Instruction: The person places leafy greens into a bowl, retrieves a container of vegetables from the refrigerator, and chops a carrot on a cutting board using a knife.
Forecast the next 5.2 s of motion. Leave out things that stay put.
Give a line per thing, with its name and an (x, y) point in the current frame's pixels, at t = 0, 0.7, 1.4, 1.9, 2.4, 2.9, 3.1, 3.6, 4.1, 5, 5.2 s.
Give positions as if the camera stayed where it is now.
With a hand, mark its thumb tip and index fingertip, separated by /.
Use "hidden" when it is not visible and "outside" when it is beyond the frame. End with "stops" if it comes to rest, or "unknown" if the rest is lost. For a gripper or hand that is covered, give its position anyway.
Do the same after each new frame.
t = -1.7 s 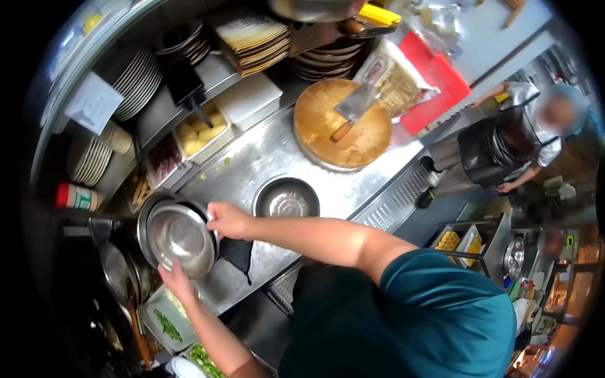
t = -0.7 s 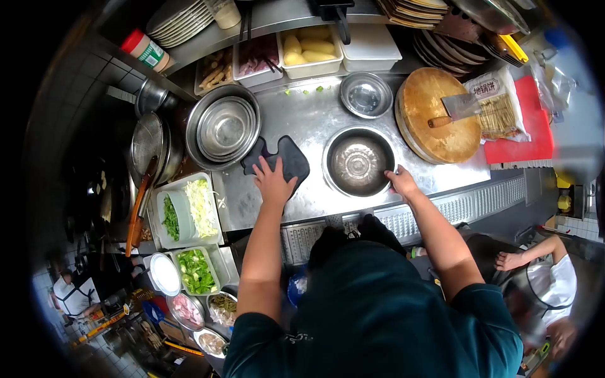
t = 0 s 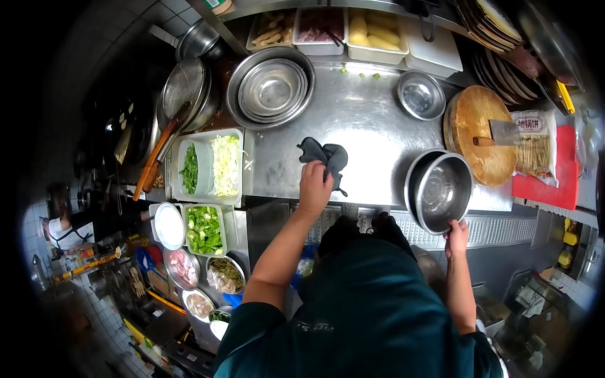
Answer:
dark metal pot: (441, 192) (481, 183) (505, 169) (507, 155) (511, 150) stops
green vegetable scraps: (361, 75) (361, 75) (361, 75) (361, 75) (372, 99) (383, 125) (387, 136) hidden hidden hidden hidden
left hand: (330, 174)/(326, 168) (256, 165)/(256, 161) (236, 154)/(237, 149) (330, 134)/(326, 123) (378, 75)/(362, 63) (386, 97)/(389, 91) (395, 144)/(397, 137) (387, 238)/(388, 226) (312, 301)/(305, 297) (435, 243)/(429, 236) (499, 189)/(493, 184)
right hand: (452, 219)/(452, 217) (483, 217)/(483, 216) (501, 199)/(498, 199) (508, 183)/(505, 186) (518, 189)/(512, 192) (451, 215)/(445, 214) (413, 216)/(403, 219) (380, 216)/(371, 221) (305, 287)/(304, 272) (456, 277)/(463, 266) (478, 298)/(484, 293)

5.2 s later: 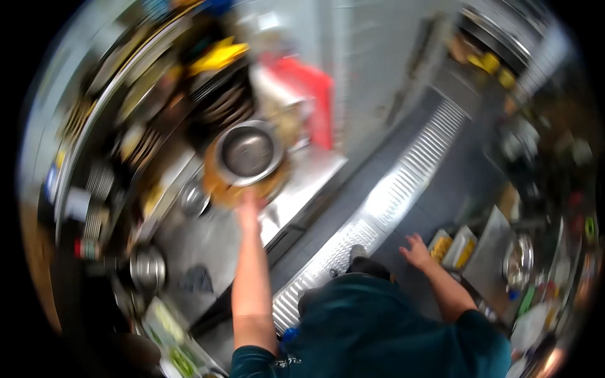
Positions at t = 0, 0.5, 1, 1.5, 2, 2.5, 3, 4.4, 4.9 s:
dark metal pot: (249, 152) (312, 184) (429, 121) (470, 93) (475, 55) (437, 2) outside hidden hidden
gray refrigerator door: hidden (406, 90) (406, 90) (406, 90) hidden hidden hidden (404, 93) (445, 111)
left hand: (246, 195)/(249, 194) (297, 216)/(298, 216) (421, 124)/(418, 121) (464, 88)/(462, 88) (474, 51)/(472, 51) (448, 5)/(445, 5) (450, 86)/(446, 87) (491, 174)/(487, 177) (469, 137)/(465, 138)
right hand: (400, 250)/(407, 237) (469, 248)/(482, 241) (474, 221)/(493, 227) (479, 218)/(489, 231) (513, 118)/(514, 123) (509, 113)/(511, 117) (512, 102)/(511, 104) (414, 92)/(414, 95) (481, 109)/(474, 110)

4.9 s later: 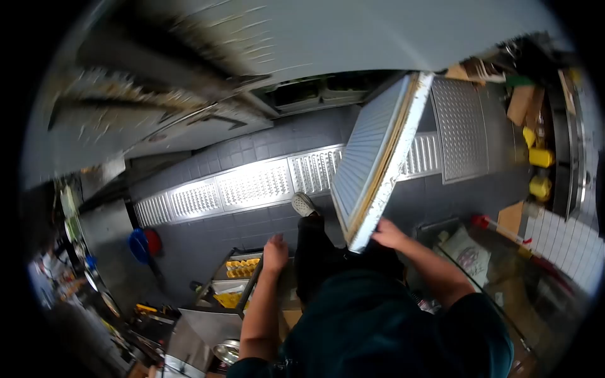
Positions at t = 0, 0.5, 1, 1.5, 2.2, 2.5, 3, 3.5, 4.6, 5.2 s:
gray refrigerator door: (380, 156) (411, 146) (428, 173) (419, 161) (380, 151) (340, 109) (334, 94) hidden hidden hidden
plastic container of vegetables: hidden hidden (266, 70) (257, 80) (249, 217) (189, 246) (129, 230) (103, 228) (78, 211) (97, 162)
thick carrot piece: hidden hidden hidden hidden (261, 231) (204, 255) (139, 240) (114, 233) (83, 220) (100, 173)
left hand: (285, 242)/(283, 235) (330, 185)/(327, 177) (277, 75)/(281, 75) (266, 80)/(272, 78) (254, 257)/(256, 249) (205, 276)/(206, 268) (137, 258)/(139, 251) (111, 247)/(114, 241) (76, 230)/(78, 226) (93, 186)/(99, 185)
right hand: (367, 229)/(365, 216) (457, 198)/(470, 186) (472, 186)/(473, 174) (467, 201)/(478, 193) (363, 216)/(371, 196) (286, 173)/(300, 144) (251, 90)/(263, 100) (101, 173)/(110, 163) (89, 163)/(100, 150) (99, 179)/(108, 165)

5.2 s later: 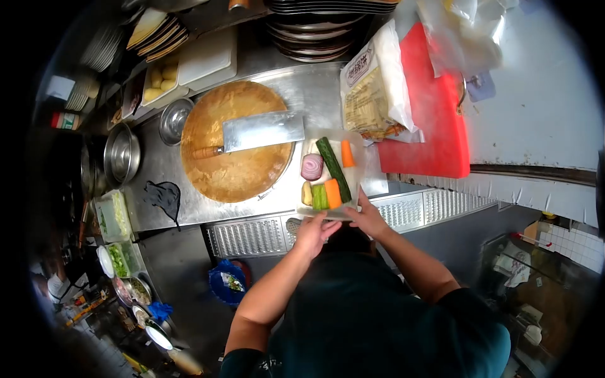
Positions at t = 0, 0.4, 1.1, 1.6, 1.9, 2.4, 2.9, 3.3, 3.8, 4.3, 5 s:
plastic container of vegetables: (330, 174) (329, 159) (319, 104) stops
cleaver with wooden handle: (257, 132) (257, 132) (253, 132) (209, 144) (216, 149) (237, 156) (180, 192) (183, 179) (194, 170) (216, 160) (240, 172)
thick carrot piece: (333, 194) (336, 177) (323, 123) (325, 119) (326, 115) (313, 115) (305, 123) (301, 119) (268, 123) (239, 162) (240, 161)
left hand: (324, 215)/(328, 214) (246, 193)/(234, 175) (210, 163)/(214, 144) (203, 192)/(203, 187) (209, 196)/(208, 197) (217, 194)/(217, 199) (188, 212)/(186, 210) (193, 216)/(189, 214) (200, 211)/(198, 211) (209, 215)/(203, 185) (220, 232)/(220, 196)
right hand: (350, 206)/(360, 185) (357, 189)/(360, 174) (355, 138)/(360, 130) (329, 129)/(333, 118) (327, 127)/(332, 119) (320, 122)/(310, 111) (307, 131)/(304, 118) (304, 128)/(302, 113) (272, 134)/(271, 118) (253, 173)/(241, 164) (249, 175)/(242, 168)

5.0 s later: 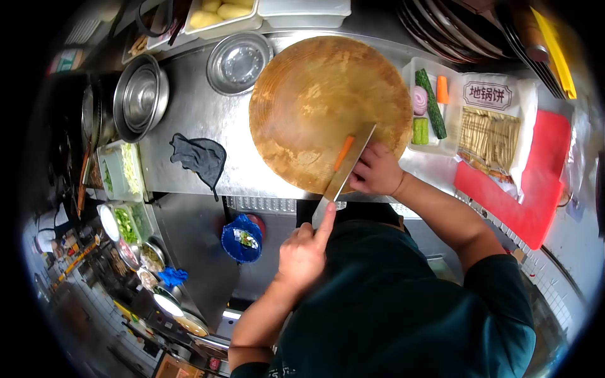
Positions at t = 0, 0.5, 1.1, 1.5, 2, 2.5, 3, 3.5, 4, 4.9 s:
cleaver with wooden handle: (346, 168) (344, 173) (358, 139) (358, 162) (352, 165) (358, 143) (329, 138) (325, 145) (334, 149) (341, 156)
thick carrot piece: (346, 152) (346, 153) (350, 153) (357, 159) (356, 159) (359, 157) (361, 154) (432, 131) stops
left hand: (313, 242)/(330, 204) (314, 247)/(331, 206) (326, 207)/(341, 166) (320, 234)/(340, 194) (318, 238)/(337, 196) (325, 213)/(342, 170) (314, 204)/(305, 168) (300, 218)/(311, 182) (307, 222)/(316, 186) (310, 232)/(325, 192)
right hand: (354, 173)/(350, 164) (354, 172)/(352, 164) (354, 173)/(350, 163) (357, 170)/(354, 162) (355, 169)/(352, 160) (355, 169)/(350, 158) (383, 165)/(380, 153) (378, 157)/(374, 144) (357, 160)/(345, 150) (346, 165)/(341, 155)

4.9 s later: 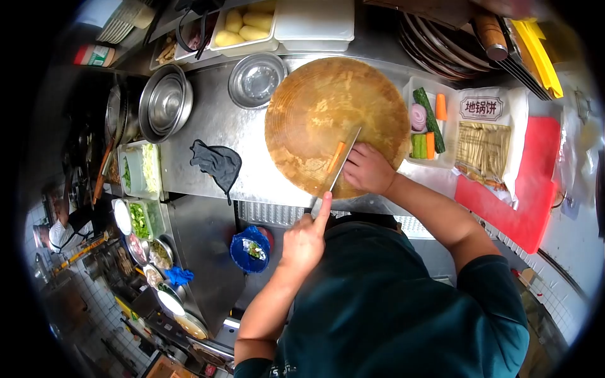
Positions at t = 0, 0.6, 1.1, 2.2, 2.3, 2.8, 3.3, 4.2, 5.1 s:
cleaver with wooden handle: (341, 163) (341, 156) (342, 155) (347, 153) (349, 152) (296, 154) (280, 152) (307, 164) (308, 153)
bunch of carrot slices: (337, 158) (336, 161) (336, 160) (336, 160) (337, 159) (336, 156) (313, 152) (317, 154) (312, 148)
left hand: (312, 231)/(326, 193) (314, 222)/(325, 186) (315, 222)/(326, 184) (322, 219)/(332, 182) (324, 218)/(333, 181) (292, 221)/(283, 191) (268, 219)/(268, 186) (280, 233)/(290, 199) (281, 223)/(291, 187)
right hand: (346, 172)/(342, 164) (348, 171)/(344, 163) (348, 171)/(345, 163) (351, 175)/(348, 168) (351, 174)/(348, 167) (332, 167)/(349, 142) (320, 167)/(313, 143) (320, 163)/(318, 160) (323, 162)/(320, 161)

